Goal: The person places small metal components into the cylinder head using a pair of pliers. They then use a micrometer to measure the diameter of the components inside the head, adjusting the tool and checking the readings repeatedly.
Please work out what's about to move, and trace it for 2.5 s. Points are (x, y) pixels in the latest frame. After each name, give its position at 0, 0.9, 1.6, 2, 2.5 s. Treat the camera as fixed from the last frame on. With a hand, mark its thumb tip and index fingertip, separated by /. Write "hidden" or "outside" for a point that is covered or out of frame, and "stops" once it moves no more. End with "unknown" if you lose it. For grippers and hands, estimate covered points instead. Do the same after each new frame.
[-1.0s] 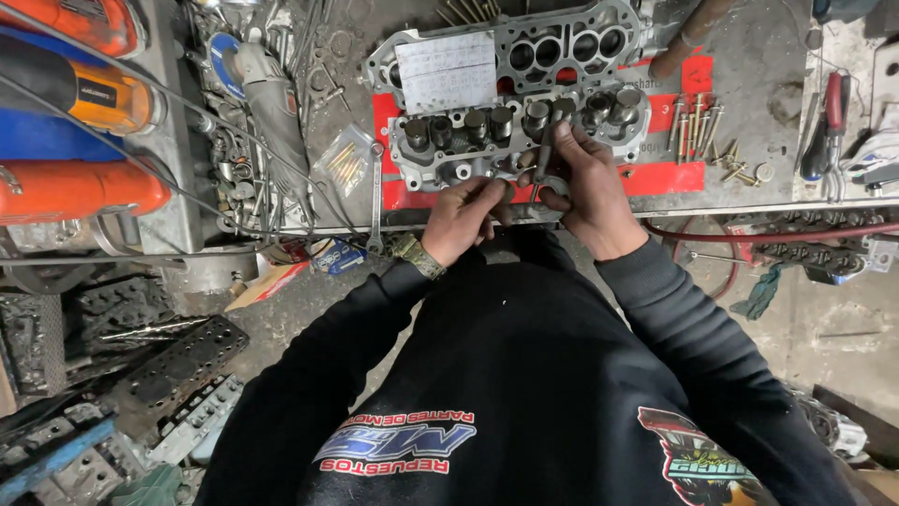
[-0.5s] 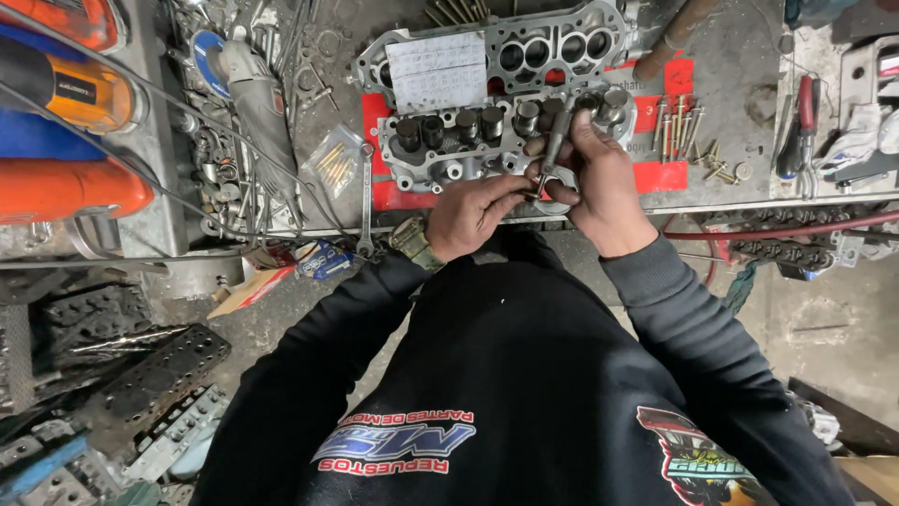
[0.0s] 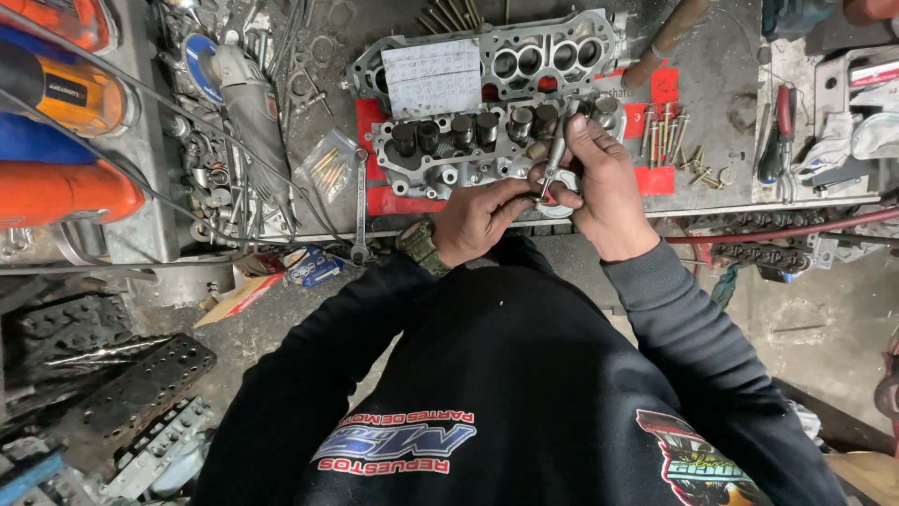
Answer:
gray micrometer: (551, 173) (543, 179) (544, 201) stops
small round metal shim: (541, 198) hidden (430, 126) hidden hidden
left hand: (522, 202)/(533, 189) (449, 176)/(450, 168) (422, 121)/(427, 114) (430, 132)/(433, 120) (431, 140)/(433, 133)
right hand: (585, 116)/(564, 132) (565, 132)/(536, 145) (567, 155)/(537, 167) (568, 160)/(540, 172) (571, 160)/(543, 172)

